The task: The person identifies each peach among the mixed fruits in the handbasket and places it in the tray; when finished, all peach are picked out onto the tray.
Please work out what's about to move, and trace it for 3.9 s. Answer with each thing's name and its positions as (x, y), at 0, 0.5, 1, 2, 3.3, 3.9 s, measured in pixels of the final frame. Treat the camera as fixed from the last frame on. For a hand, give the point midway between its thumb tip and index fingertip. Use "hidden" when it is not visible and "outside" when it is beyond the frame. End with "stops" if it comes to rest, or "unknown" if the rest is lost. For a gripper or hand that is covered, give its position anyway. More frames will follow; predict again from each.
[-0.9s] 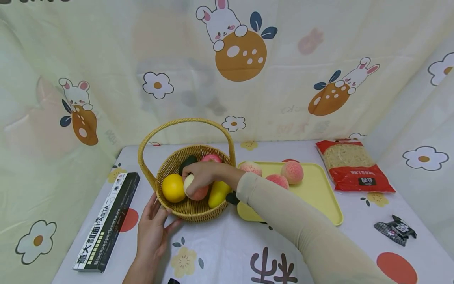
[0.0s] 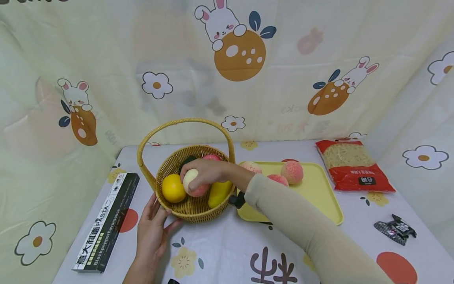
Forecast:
pale yellow and pink peach: (196, 183) (204, 190) (248, 180) (327, 172) (319, 178) (321, 175)
right hand: (196, 186) (205, 192) (246, 182) (322, 166) (318, 166) (334, 181)

